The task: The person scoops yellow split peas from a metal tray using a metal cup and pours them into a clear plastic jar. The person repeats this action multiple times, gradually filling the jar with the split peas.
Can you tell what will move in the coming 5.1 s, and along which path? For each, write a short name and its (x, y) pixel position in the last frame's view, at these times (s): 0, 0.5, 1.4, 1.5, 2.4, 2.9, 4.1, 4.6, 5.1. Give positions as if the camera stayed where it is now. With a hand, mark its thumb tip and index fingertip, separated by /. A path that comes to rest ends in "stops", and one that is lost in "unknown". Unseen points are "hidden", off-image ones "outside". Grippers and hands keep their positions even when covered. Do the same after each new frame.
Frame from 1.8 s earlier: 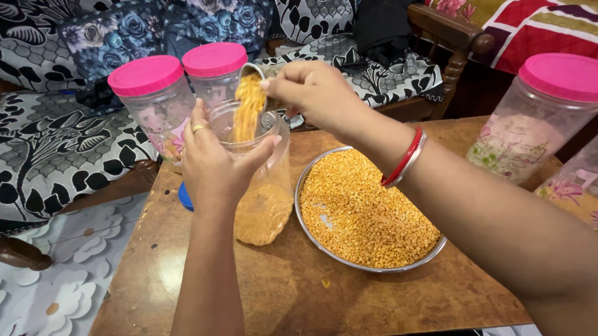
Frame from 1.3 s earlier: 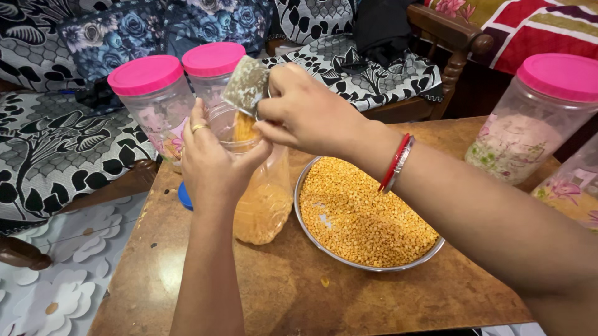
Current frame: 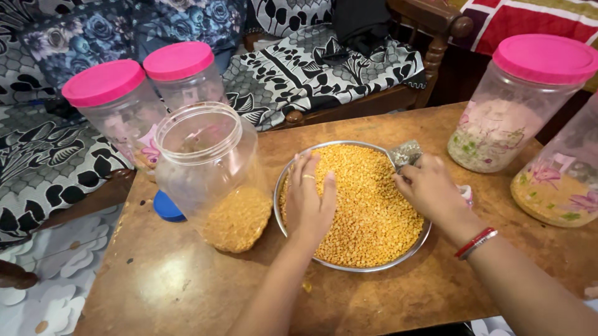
small metal cup with handle: (405, 156) (389, 166) (362, 180) (363, 180) (366, 176) (336, 137) (225, 90) (212, 91) (196, 98)
left hand: (329, 177)/(314, 156) (306, 162)/(311, 159) (326, 160)/(338, 154) (329, 156)/(345, 153) (314, 161)/(322, 156) (264, 142)/(243, 119) (238, 137)/(137, 103) (236, 138)/(143, 106) (234, 139)/(144, 107)
right hand: (394, 179)/(403, 176) (380, 185)/(387, 186) (358, 187)/(362, 203) (361, 184)/(364, 200) (390, 168)/(395, 179) (366, 121)/(374, 144) (235, 77)/(252, 97) (212, 116)/(232, 117) (210, 141)/(225, 132)

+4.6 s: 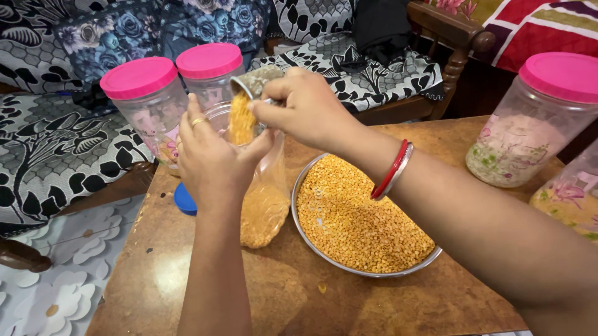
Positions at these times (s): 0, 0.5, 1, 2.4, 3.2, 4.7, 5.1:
small metal cup with handle: (256, 86) (242, 91) (293, 86) (400, 203) (389, 197) (401, 203) (399, 200)
left hand: (273, 132)/(190, 96) (270, 133)/(190, 98) (275, 130)/(187, 97) (349, 182)/(359, 178) (354, 156)/(384, 149) (373, 172)/(391, 162) (355, 167)/(375, 154)
right hand: (255, 109)/(271, 112) (252, 133)/(266, 126) (287, 122)/(300, 120) (388, 220)/(393, 224) (406, 194)/(408, 211) (411, 204)/(413, 222) (425, 195)/(426, 207)

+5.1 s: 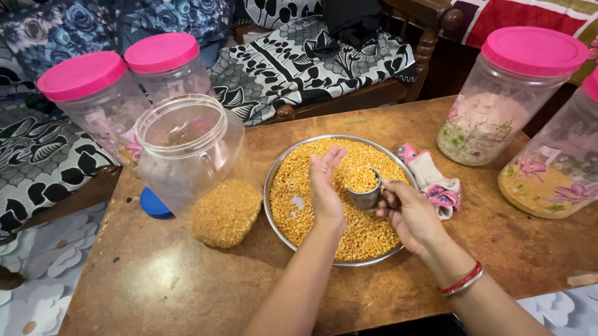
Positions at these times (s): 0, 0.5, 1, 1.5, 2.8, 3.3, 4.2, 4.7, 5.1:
small metal cup with handle: (363, 189) (364, 182) (324, 125) (227, 75) (177, 92) (179, 73) (402, 155) (380, 174) (355, 176)
left hand: (314, 160)/(336, 144) (328, 166)/(325, 154) (190, 131)/(128, 110) (221, 141)/(92, 108) (215, 138)/(102, 113) (217, 138)/(101, 110) (300, 171)/(297, 159) (310, 147)/(306, 145) (314, 150)/(331, 154)
right hand: (388, 182)/(390, 194) (391, 174)/(393, 191) (358, 107)/(366, 131) (256, 44)/(268, 70) (194, 135)/(211, 124) (199, 127)/(222, 116) (392, 179)/(399, 176) (364, 195)/(374, 197) (340, 193)/(346, 197)

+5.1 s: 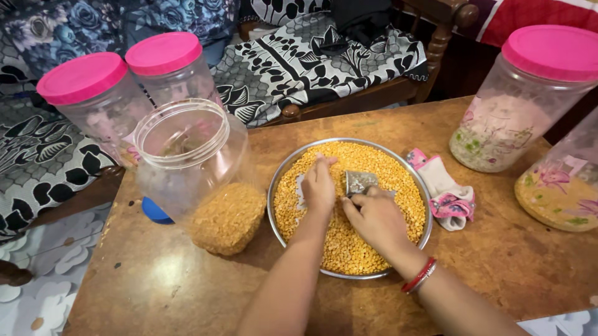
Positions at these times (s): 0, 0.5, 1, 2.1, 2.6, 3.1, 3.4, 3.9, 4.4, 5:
small metal cup with handle: (361, 184) (361, 186) (362, 188) (280, 118) (206, 88) (192, 88) (182, 91) (172, 97) (276, 125) (379, 174)
left hand: (318, 157)/(335, 160) (319, 157)/(350, 162) (293, 159)/(325, 158) (115, 110)/(121, 87) (123, 97)/(145, 108) (119, 96)/(148, 119) (115, 96)/(146, 114) (115, 95)/(145, 112) (126, 98)/(142, 106) (298, 191)/(288, 171)
right hand: (345, 202)/(351, 206) (353, 194)/(353, 206) (385, 184)/(386, 196) (312, 99)/(323, 127) (223, 58)/(243, 82) (197, 96)/(220, 112) (190, 130)/(209, 119) (202, 146)/(215, 136) (280, 159)/(298, 155) (378, 197)/(385, 192)

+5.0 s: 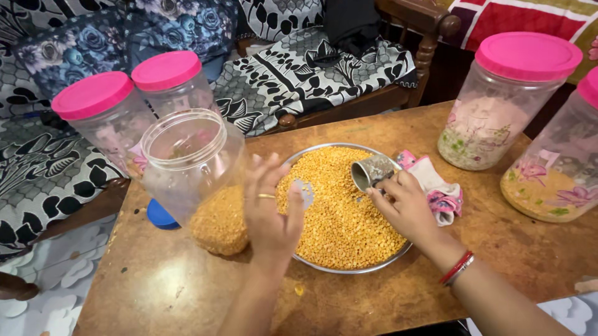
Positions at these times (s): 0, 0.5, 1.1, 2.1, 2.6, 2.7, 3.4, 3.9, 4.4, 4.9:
small metal cup with handle: (372, 173) (397, 179) (394, 191) (357, 207) (350, 202) (354, 200) (378, 187) (376, 186) (352, 183) (326, 202)
left hand: (294, 187)/(284, 169) (312, 192)/(306, 182) (322, 195)/(303, 187) (316, 193)/(336, 188) (292, 179)/(315, 163) (276, 182)/(301, 167) (354, 180)/(350, 177) (345, 179)/(344, 178) (291, 172)/(304, 165) (289, 184)/(299, 173)
right hand: (371, 194)/(378, 190) (393, 202)/(400, 198) (387, 215)/(395, 213) (350, 233)/(355, 234) (373, 214)/(370, 218) (379, 207)/(374, 217) (410, 191)/(402, 203) (412, 188)/(405, 197) (384, 180)/(381, 193) (355, 204)/(353, 211)

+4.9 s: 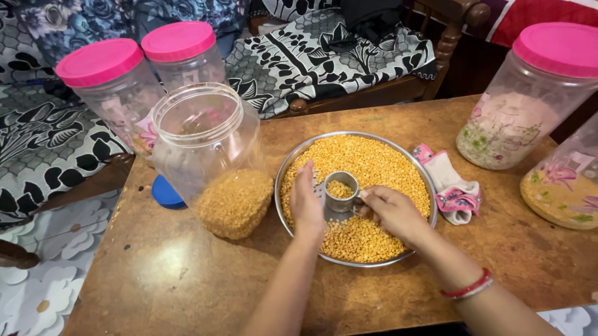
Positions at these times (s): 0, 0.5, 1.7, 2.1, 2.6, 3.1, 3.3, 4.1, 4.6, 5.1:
small metal cup with handle: (340, 192) (322, 170) (322, 170) (322, 170) (331, 182) (339, 189) (339, 190) (340, 188) (342, 189) (353, 197)
left hand: (300, 171)/(310, 161) (387, 184)/(392, 180) (370, 153)/(390, 151) (339, 151)/(329, 144) (350, 199)/(323, 174) (357, 207)/(324, 180) (357, 206)/(325, 179) (356, 209)/(322, 180) (360, 207)/(324, 178) (360, 210)/(351, 164)
right hand: (367, 196)/(363, 204) (431, 171)/(418, 167) (406, 171)/(390, 163) (405, 174)/(390, 163) (400, 168)/(388, 159) (384, 149)/(371, 146) (377, 147)/(367, 150) (357, 155)/(347, 148) (371, 188)/(369, 193) (367, 192)/(365, 202)

